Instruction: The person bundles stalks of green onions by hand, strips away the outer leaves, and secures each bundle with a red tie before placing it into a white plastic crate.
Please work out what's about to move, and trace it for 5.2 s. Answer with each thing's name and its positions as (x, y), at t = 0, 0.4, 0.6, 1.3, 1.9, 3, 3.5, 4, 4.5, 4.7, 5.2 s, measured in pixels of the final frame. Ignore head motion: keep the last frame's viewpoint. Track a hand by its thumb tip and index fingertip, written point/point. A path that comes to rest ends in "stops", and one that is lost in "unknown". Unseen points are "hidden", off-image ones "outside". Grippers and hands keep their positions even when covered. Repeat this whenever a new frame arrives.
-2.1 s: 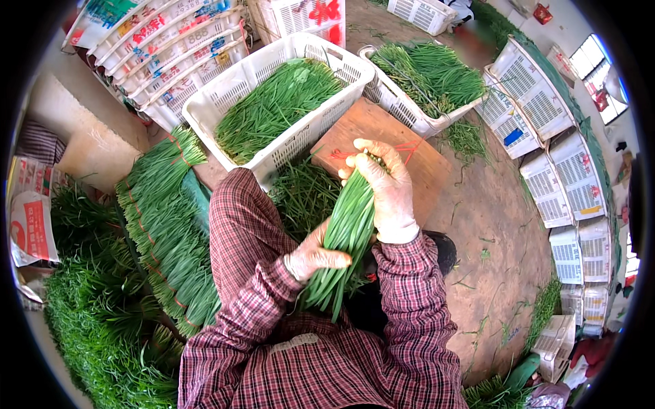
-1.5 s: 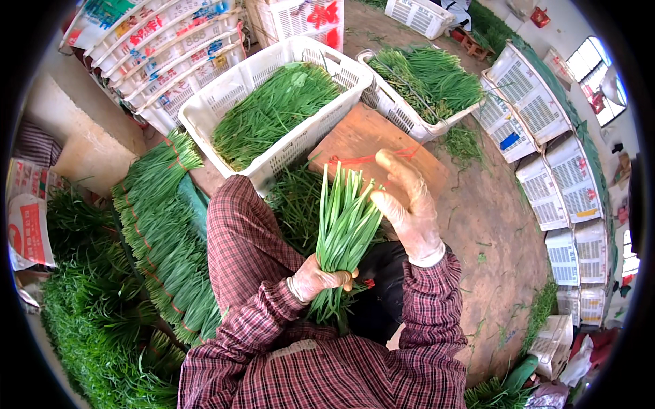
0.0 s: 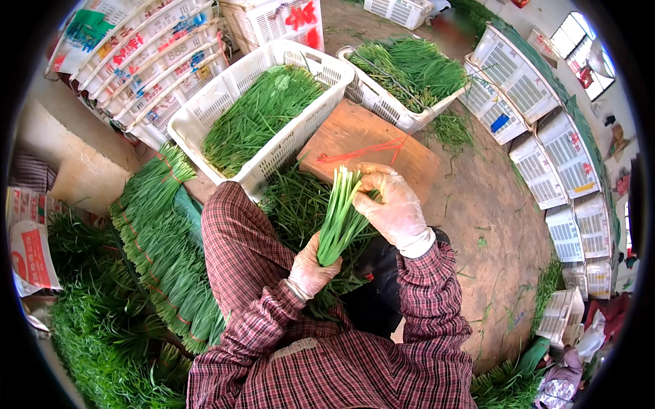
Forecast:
bunch of green onions: (339, 227) (340, 226) (339, 227) (342, 229) (306, 223) (286, 202) (314, 213) (327, 224) (334, 235) (329, 239) (329, 242)
left hand: (341, 261)/(338, 232) (341, 263)/(340, 236) (340, 264)/(339, 236) (341, 264)/(340, 238) (315, 250)/(315, 229) (304, 240)/(304, 207) (331, 258)/(335, 234) (341, 261)/(343, 239) (324, 254)/(336, 227) (310, 220)/(328, 207) (317, 219)/(329, 220)
right hand: (358, 198)/(365, 193) (362, 194)/(368, 187) (359, 197)/(364, 192) (379, 175)/(385, 170) (450, 148)/(450, 148) (422, 199)/(430, 193) (348, 182)/(350, 177) (336, 191)/(345, 160) (339, 187)/(345, 165) (331, 189)/(336, 168) (330, 187)/(333, 160)

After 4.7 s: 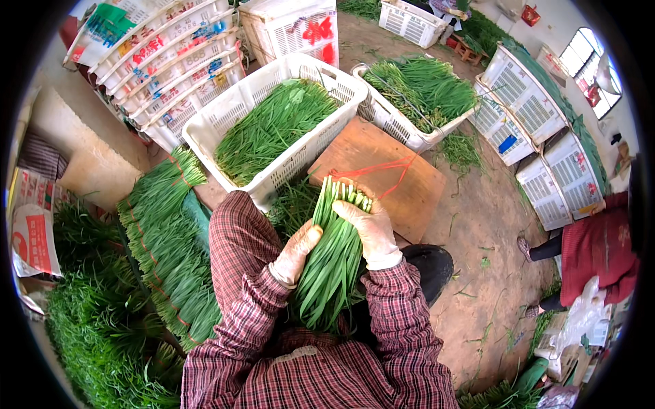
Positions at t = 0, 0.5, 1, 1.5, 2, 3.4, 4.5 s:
bunch of green onions: (334, 252) (334, 254) (347, 250) (359, 231) (362, 228) (370, 243) (361, 256)
left hand: (317, 232)/(334, 221) (323, 231)/(335, 233) (322, 221)/(328, 203) (317, 269)/(316, 256) (333, 266)/(326, 250) (357, 260)/(354, 249) (352, 258)/(350, 258)
right hand: (339, 204)/(344, 184) (337, 202)/(341, 176) (389, 192)/(389, 173) (422, 194)/(427, 174) (418, 202)/(427, 181) (387, 199)/(385, 180) (354, 220)/(357, 192)

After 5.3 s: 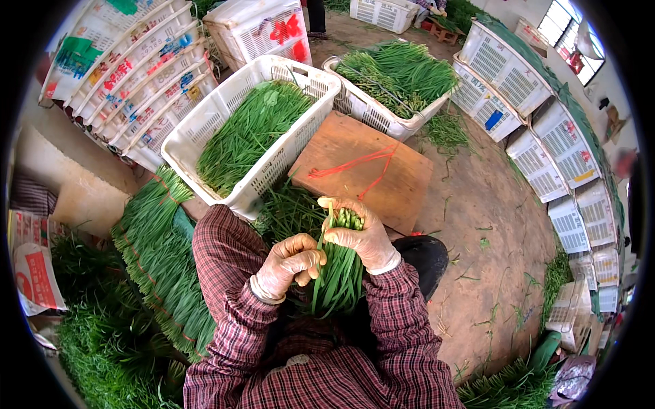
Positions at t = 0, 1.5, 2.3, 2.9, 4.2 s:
bunch of green onions: (339, 261) (344, 257) (323, 258) (293, 254) (288, 264)
left hand: (315, 254)/(318, 256) (340, 262)/(328, 220) (342, 275)/(334, 243) (286, 248)/(311, 205) (275, 239)/(288, 203)
right hand: (330, 235)/(324, 202) (328, 226)/(323, 213) (315, 214)/(309, 213) (347, 205)/(331, 184) (380, 172)/(375, 169)

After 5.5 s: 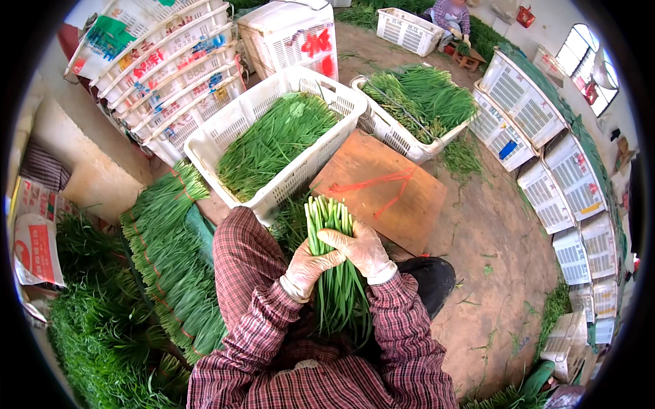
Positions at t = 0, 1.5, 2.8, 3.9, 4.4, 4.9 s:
bunch of green onions: (336, 264) (337, 273) (339, 278) (340, 275) (342, 281) (340, 285)
left hand: (342, 253)/(340, 229) (339, 261)/(344, 243) (342, 269)/(345, 248) (354, 281)/(357, 258) (354, 278)/(354, 256) (341, 273)/(352, 257)
right hand: (327, 230)/(322, 217) (354, 227)/(340, 222) (353, 253)/(360, 248) (331, 237)/(324, 218) (321, 242)/(323, 208) (321, 229)/(312, 217)

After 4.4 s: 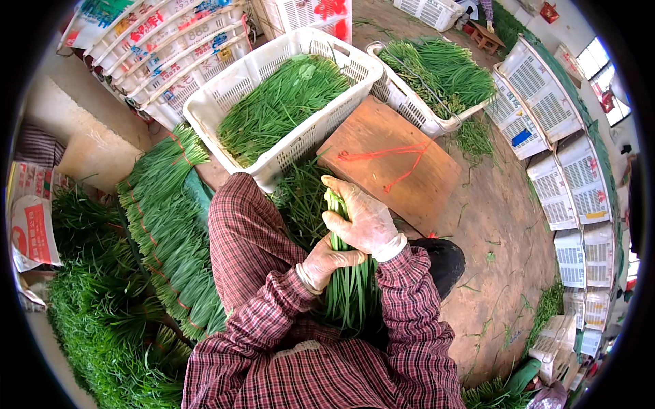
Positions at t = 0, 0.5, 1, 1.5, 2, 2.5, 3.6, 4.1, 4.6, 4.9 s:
bunch of green onions: (348, 261) (346, 265) (346, 263) (342, 263) (332, 256) (342, 262) (342, 262) (349, 274) (351, 280) (348, 275)
left hand: (361, 259)/(363, 233) (348, 252)/(360, 234) (351, 257)/(359, 227) (340, 247)/(356, 228) (335, 238)/(343, 212) (350, 251)/(354, 225) (354, 255)/(356, 227) (357, 274)/(362, 236) (362, 271)/(371, 253) (356, 252)/(358, 228)
right hand: (329, 217)/(332, 179) (329, 204)/(320, 188) (351, 236)/(359, 233) (362, 226)/(363, 229) (452, 183)/(456, 182) (367, 213)/(371, 214) (349, 224)/(345, 205) (320, 243)/(319, 206) (338, 234)/(336, 223) (329, 218)/(329, 192)

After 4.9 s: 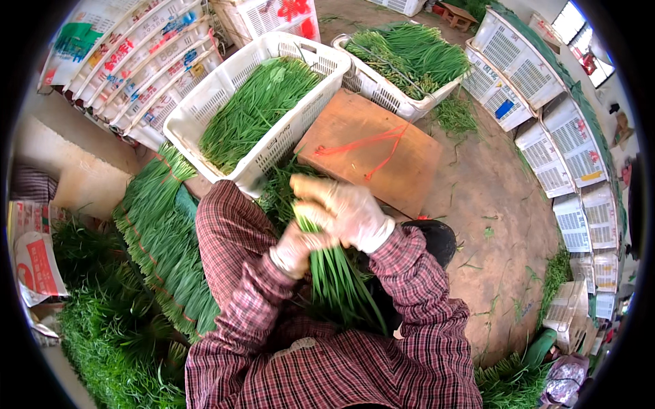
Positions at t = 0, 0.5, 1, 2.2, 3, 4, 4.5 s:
bunch of green onions: (331, 264) (263, 189) (283, 203) (288, 200) (284, 200) (328, 210) (403, 168)
left hand: (336, 240)/(336, 217) (207, 145)/(206, 137) (250, 149)/(245, 135) (226, 162)/(229, 151) (223, 164)/(221, 151) (328, 189)/(325, 161) (321, 179)/(321, 166)
right hand: (303, 210)/(301, 185) (401, 172)/(392, 155) (340, 188)/(344, 157) (332, 237)/(327, 222) (348, 274)/(363, 272) (320, 229)/(322, 193) (398, 170)/(401, 155)

